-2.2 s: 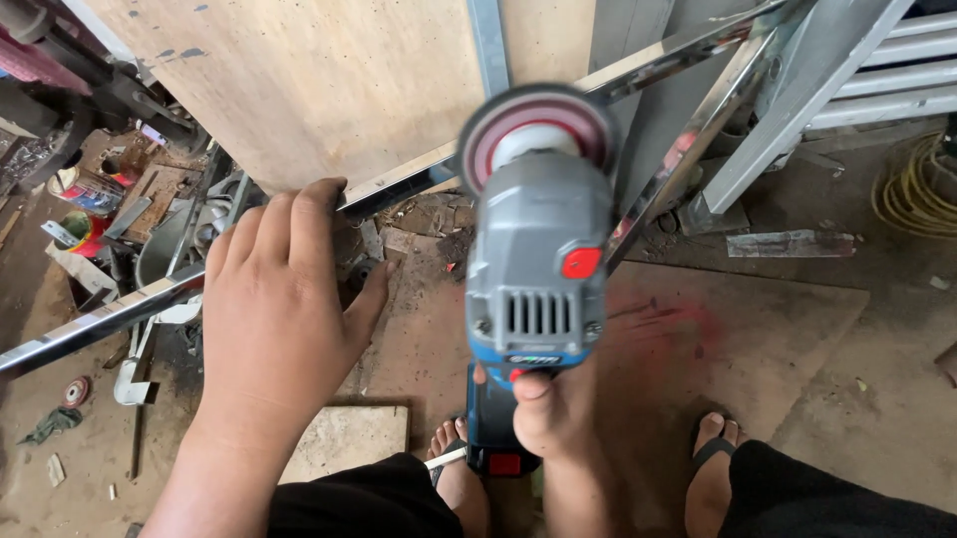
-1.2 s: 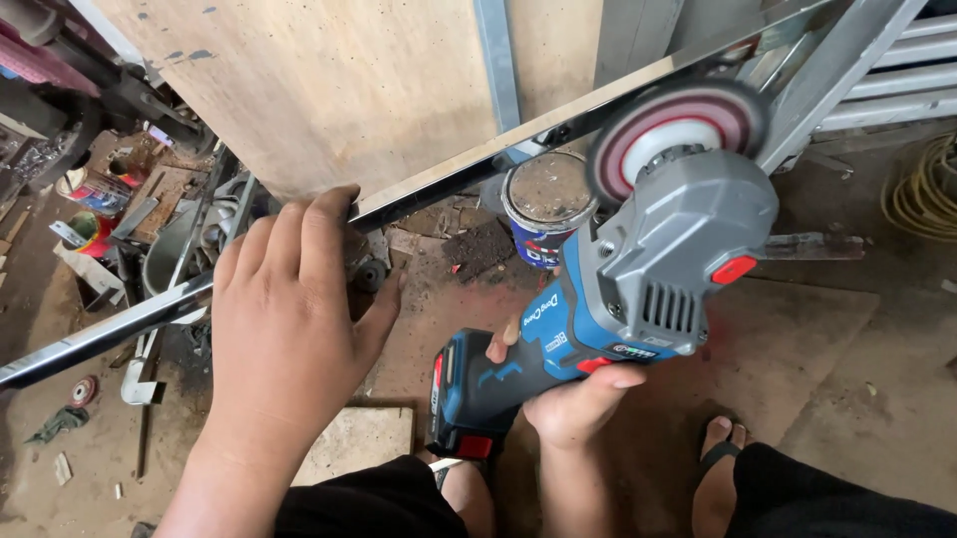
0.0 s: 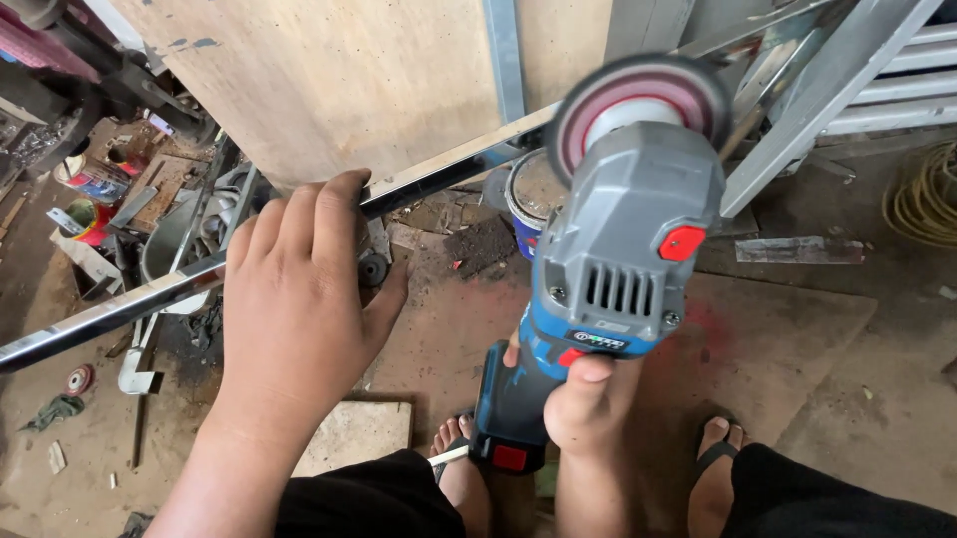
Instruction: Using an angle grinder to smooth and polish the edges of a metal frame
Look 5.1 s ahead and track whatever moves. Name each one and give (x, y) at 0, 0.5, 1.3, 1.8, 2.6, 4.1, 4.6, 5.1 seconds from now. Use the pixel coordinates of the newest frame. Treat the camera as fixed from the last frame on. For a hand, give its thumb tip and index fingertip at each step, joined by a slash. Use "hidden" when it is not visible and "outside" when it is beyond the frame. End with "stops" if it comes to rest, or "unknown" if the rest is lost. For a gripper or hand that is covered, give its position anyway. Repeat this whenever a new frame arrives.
blue and grey cordless angle grinder: (610, 269) (535, 281) (596, 268) (531, 280) (638, 281) (555, 288) (526, 296) (536, 292)
left hand: (403, 258)/(359, 179) (388, 261)/(359, 174) (479, 369)/(361, 182) (441, 358)/(360, 172) (500, 349)/(353, 208) (461, 380)/(350, 188) (462, 384)/(353, 189) (451, 378)/(352, 188)
right hand: (588, 368)/(545, 299) (532, 386)/(486, 347) (582, 379)/(531, 320) (532, 391)/(485, 366) (666, 392)/(542, 342) (588, 409)/(513, 354) (564, 413)/(498, 367) (578, 409)/(509, 377)

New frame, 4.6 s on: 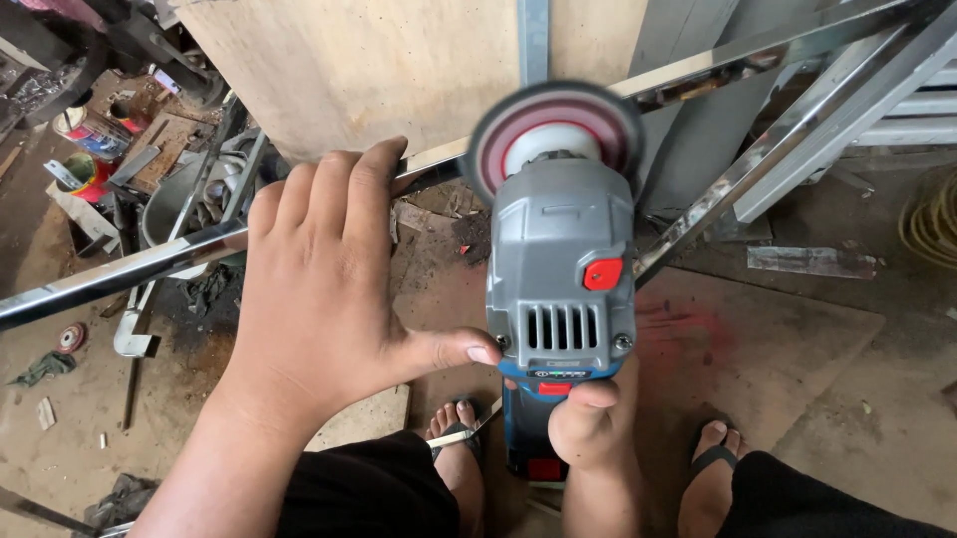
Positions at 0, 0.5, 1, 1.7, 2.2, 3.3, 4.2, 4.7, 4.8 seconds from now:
blue and grey cordless angle grinder: (561, 281) (574, 277) (749, 248) (793, 242) (710, 242) (716, 244) (606, 261) (630, 255) (590, 262)
left hand: (499, 365)/(396, 155) (489, 359)/(394, 154) (496, 358)/(397, 162) (492, 339)/(397, 162) (491, 336)/(395, 161) (491, 329)/(395, 160) (487, 344)/(396, 154) (487, 338)/(391, 149) (486, 336)/(392, 148)
right hand: (602, 401)/(521, 352) (621, 398)/(533, 362) (778, 373)/(632, 285) (852, 364)/(685, 292) (764, 364)/(644, 293) (764, 366)/(643, 300) (671, 384)/(579, 350) (683, 377)/(584, 347) (651, 382)/(573, 342)

